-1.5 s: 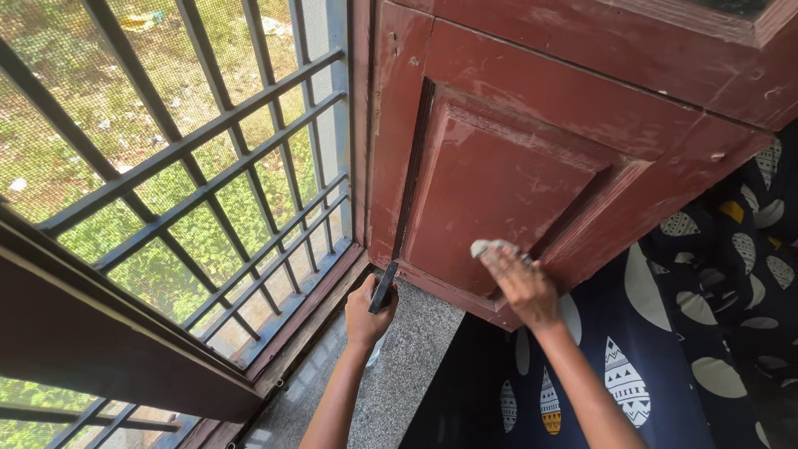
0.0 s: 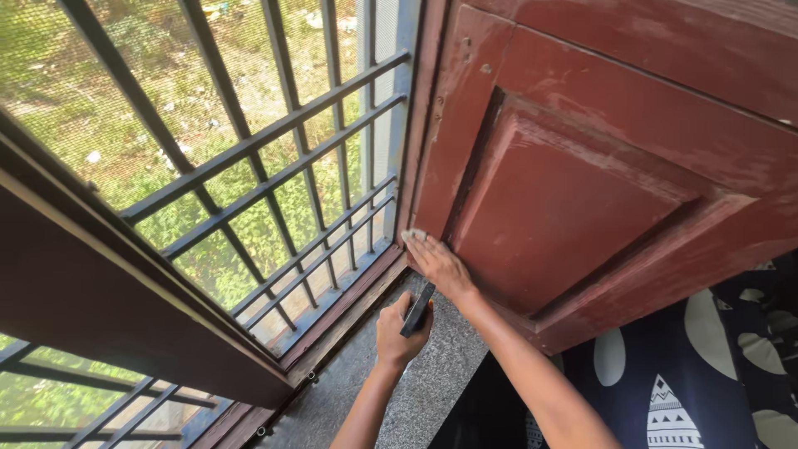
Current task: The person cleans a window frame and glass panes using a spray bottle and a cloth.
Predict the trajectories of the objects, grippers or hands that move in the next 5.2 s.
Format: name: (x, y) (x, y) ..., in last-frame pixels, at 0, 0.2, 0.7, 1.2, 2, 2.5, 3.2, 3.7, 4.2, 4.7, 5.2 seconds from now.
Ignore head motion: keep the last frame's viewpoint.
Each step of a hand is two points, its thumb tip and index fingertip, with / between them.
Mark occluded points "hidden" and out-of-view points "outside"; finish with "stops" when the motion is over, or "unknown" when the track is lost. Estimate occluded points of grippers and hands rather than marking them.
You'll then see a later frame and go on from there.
clear spray bottle with black trigger head: (411, 329) (407, 330) (405, 324) (403, 325) (397, 329) (399, 334) (433, 334) (448, 340) (457, 348) (482, 357) (478, 355)
grey cleaning cloth: (418, 238) (422, 265) (439, 278) (448, 285) (421, 270) (443, 282) (491, 310) (530, 335) (564, 341) (705, 262) (612, 315)
left hand: (433, 303)/(416, 313) (428, 300)/(412, 308) (424, 296)/(411, 302) (423, 295)/(410, 300) (414, 296)/(403, 302) (416, 297)/(407, 303) (477, 317)/(454, 320) (489, 331)/(470, 328) (497, 344)/(486, 337) (520, 348)/(511, 343) (518, 341)/(506, 340)
right hand: (428, 262)/(411, 239) (427, 286)/(415, 265) (444, 300)/(432, 283) (454, 309)/(441, 291) (424, 294)/(422, 285) (452, 299)/(442, 281) (490, 332)/(485, 320) (528, 356)/(520, 347) (551, 355)/(547, 347) (659, 268)/(675, 235) (571, 309)/(592, 294)

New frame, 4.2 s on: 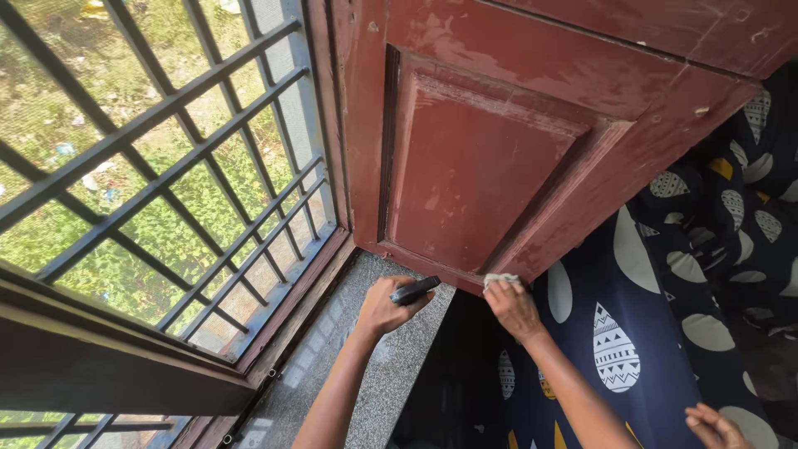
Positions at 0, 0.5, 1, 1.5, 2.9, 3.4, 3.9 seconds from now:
clear spray bottle with black trigger head: (397, 309) (421, 312) (416, 310) (402, 317) (432, 240) (426, 236) (423, 243)
grey cleaning cloth: (501, 281) (597, 183) (536, 248) (515, 264) outside outside outside
left hand: (432, 297)/(423, 292) (453, 296)/(446, 293) (451, 290)/(441, 291) (437, 293)/(427, 296) (486, 164)/(484, 158) (476, 157)/(475, 149) (475, 161)/(476, 157)
right hand: (492, 295)/(488, 289) (561, 196)/(570, 163) (501, 250)/(516, 233) (488, 271)/(504, 251) outside (690, 4)/outside outside

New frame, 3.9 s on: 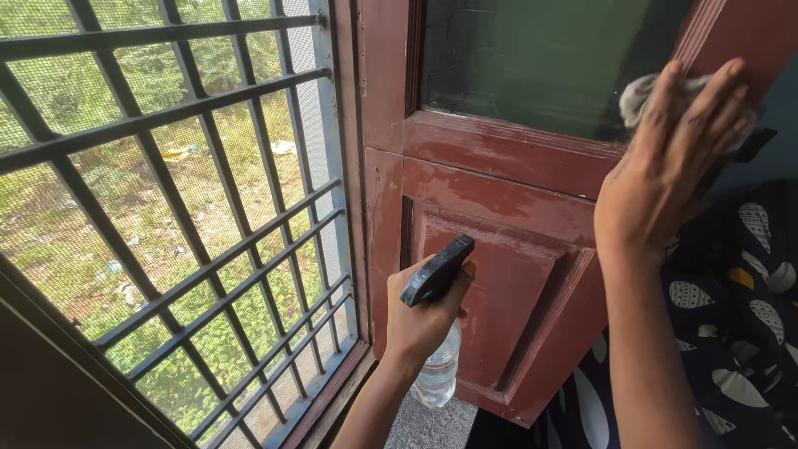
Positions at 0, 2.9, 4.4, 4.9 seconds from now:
clear spray bottle with black trigger head: (436, 331) (369, 342) (364, 342) (333, 335)
grey cleaning cloth: (673, 104) hidden (496, 126) (378, 28)
left hand: (470, 268)/(472, 266) (400, 272)/(402, 267) (388, 277)/(390, 271) (357, 271)/(357, 269)

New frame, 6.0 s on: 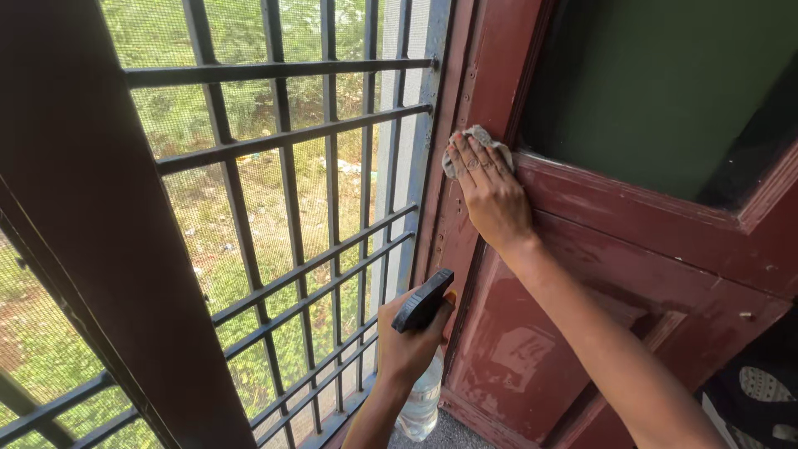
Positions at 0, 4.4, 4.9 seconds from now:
clear spray bottle with black trigger head: (421, 364) (413, 341) (415, 352)
grey cleaning cloth: (476, 151) hidden outside
left hand: (451, 305)/(450, 299) (445, 284)/(437, 297) (447, 290)/(440, 302)

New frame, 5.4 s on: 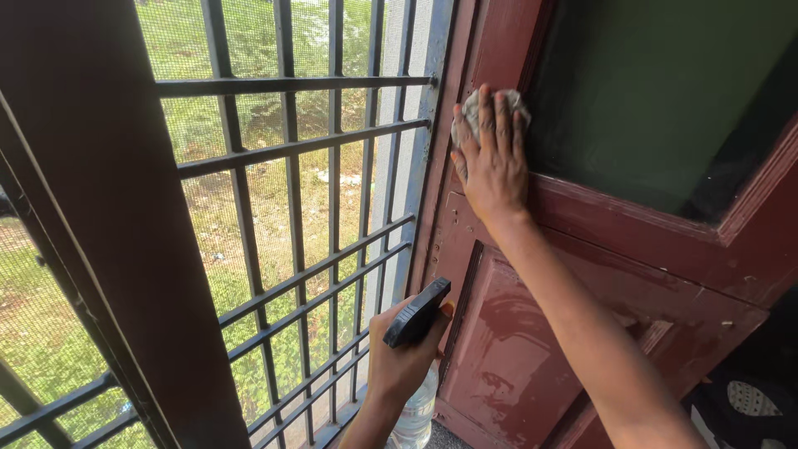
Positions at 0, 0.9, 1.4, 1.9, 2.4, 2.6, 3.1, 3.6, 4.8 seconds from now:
clear spray bottle with black trigger head: (415, 377) (419, 389) (421, 387) (411, 389) (400, 383) (402, 387) (400, 382) (397, 383) (381, 390)
grey cleaning cloth: (490, 117) (565, 194) (707, 235) (564, 212) (481, 179) (468, 189) (502, 216) (476, 224) (467, 176)
left hand: (451, 308)/(446, 309) (453, 325)/(456, 319) (456, 324)/(454, 324) (446, 324)/(440, 329) (433, 321)/(430, 324) (435, 322)/(433, 322) (433, 314)/(428, 322) (430, 315)/(426, 316) (413, 321)/(408, 328)
right hand: (453, 150)/(458, 102) (529, 215)/(557, 176) (640, 234)/(724, 222) (503, 217)/(569, 195) (442, 206)/(461, 169) (458, 218)/(444, 189) (487, 234)/(479, 206) (462, 230)/(462, 226) (461, 177)/(463, 170)

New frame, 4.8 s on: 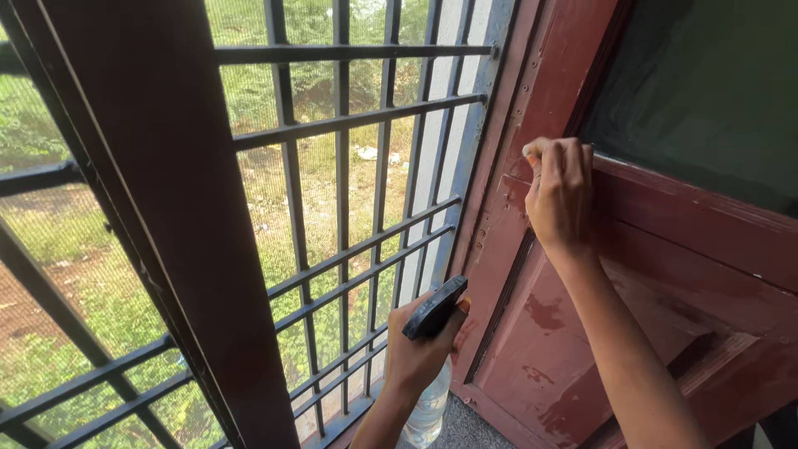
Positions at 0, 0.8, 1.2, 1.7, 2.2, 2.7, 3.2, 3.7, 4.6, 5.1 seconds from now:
clear spray bottle with black trigger head: (430, 369) (455, 377) (488, 383) (536, 395) (572, 397) (564, 400) (559, 402) (554, 408) (502, 387) (479, 387)
grey cleaning cloth: (536, 152) (642, 182) (762, 220) outside outside outside outside outside hidden hidden
left hand: (467, 303)/(460, 310) (494, 313)/(488, 319) (528, 325)/(526, 317) (589, 335)/(582, 333) (629, 342)/(622, 336) (621, 343)/(613, 341) (610, 346)/(607, 344) (604, 352)/(600, 348) (546, 336)/(539, 339) (517, 339)/(511, 340)
right hand: (529, 154)/(532, 146) (635, 192)/(644, 157) (759, 228)/(771, 191) outside outside outside outside outside unknown

